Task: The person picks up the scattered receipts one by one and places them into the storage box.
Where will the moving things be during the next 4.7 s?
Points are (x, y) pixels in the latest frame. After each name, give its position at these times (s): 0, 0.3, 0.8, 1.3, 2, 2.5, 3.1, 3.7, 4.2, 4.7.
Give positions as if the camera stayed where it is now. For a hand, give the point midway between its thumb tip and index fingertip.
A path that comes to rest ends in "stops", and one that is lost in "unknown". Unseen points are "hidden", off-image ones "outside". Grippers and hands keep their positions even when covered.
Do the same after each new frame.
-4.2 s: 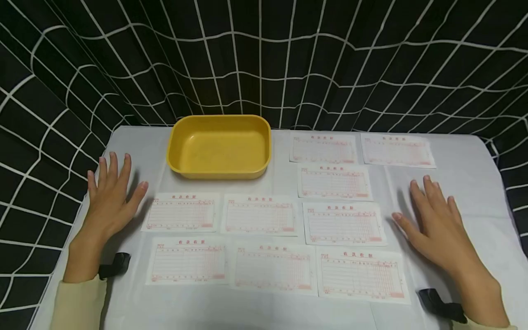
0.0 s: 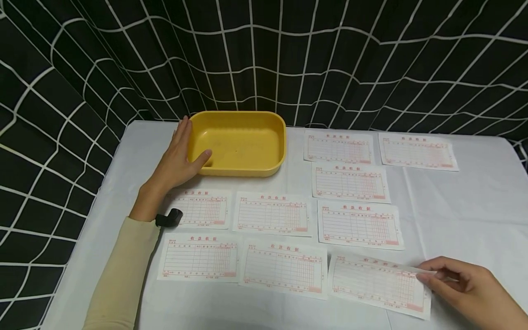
white receipt with red print: (380, 285) (383, 278) (365, 232) (333, 188) (284, 151) (258, 146) (241, 148) (234, 156) stops
right hand: (415, 265) (421, 256) (408, 222) (372, 184) (326, 148) (299, 139) (278, 128) (298, 138) (317, 160) (344, 179)

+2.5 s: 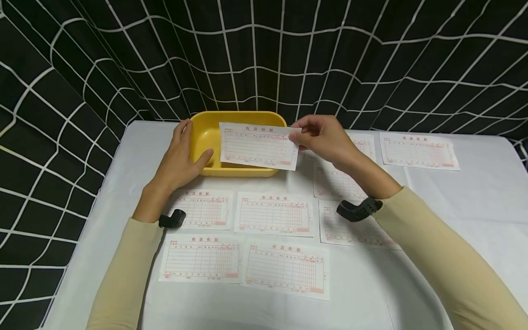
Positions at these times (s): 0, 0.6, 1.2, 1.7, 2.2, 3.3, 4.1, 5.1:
white receipt with red print: (259, 146) (242, 148) (231, 155) stops
right hand: (300, 139) (279, 128) (299, 138) (318, 161) (345, 179) (379, 208) (382, 214) (380, 213)

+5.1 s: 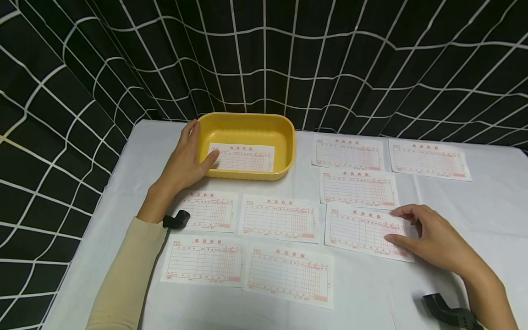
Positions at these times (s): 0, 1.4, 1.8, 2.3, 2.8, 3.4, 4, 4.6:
white receipt with red print: (370, 233) (366, 241) (369, 225) (371, 205) (327, 170) (278, 148) (257, 149) (251, 153)
right hand: (388, 221) (402, 224) (408, 211) (411, 191) (368, 159) (320, 138) (297, 132) (323, 145)

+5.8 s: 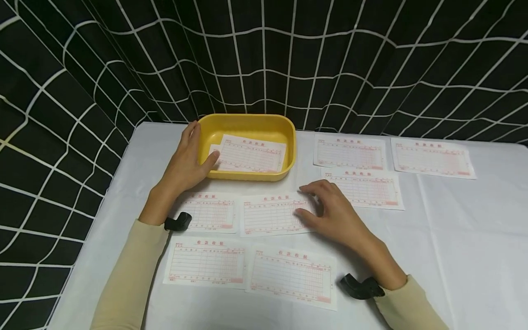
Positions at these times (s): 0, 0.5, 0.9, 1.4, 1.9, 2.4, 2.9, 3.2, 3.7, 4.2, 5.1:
white receipt with red print: (278, 214) (278, 214) (278, 215) (279, 211) (283, 204) (283, 203) (286, 194) (285, 172) (264, 141) (238, 144) (239, 158)
right hand: (307, 198) (308, 201) (310, 202) (312, 200) (316, 199) (323, 194) (329, 184) (330, 164) (307, 134) (277, 136) (280, 143)

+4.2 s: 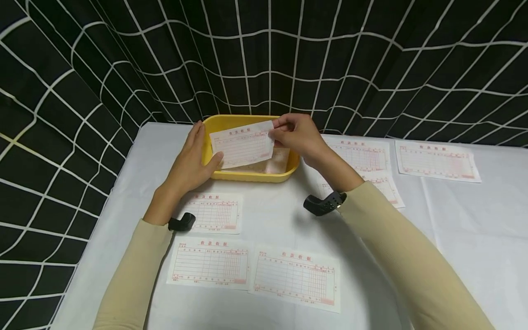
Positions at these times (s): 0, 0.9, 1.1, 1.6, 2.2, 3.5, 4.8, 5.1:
white receipt with red print: (243, 145) (243, 159) stops
white receipt with red print: (295, 279) (295, 279) (295, 279) (295, 279) (295, 279) (294, 277) (298, 273) (302, 266)
right hand: (282, 137) (285, 144) (294, 155) (314, 196) (320, 231) (329, 261) (331, 263) (338, 253)

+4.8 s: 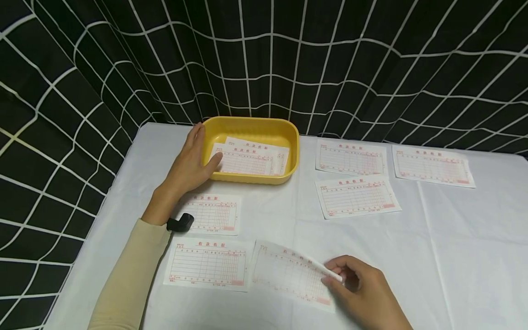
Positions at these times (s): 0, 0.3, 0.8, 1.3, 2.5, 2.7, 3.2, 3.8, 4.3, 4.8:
white receipt with red print: (296, 275) (300, 268) (313, 258) (315, 221) (265, 151) (259, 148) (247, 147) (240, 158) stops
right hand: (329, 265) (336, 255) (355, 237) (357, 211) (307, 141) (299, 141) (286, 138) (278, 121) (278, 135) (279, 151)

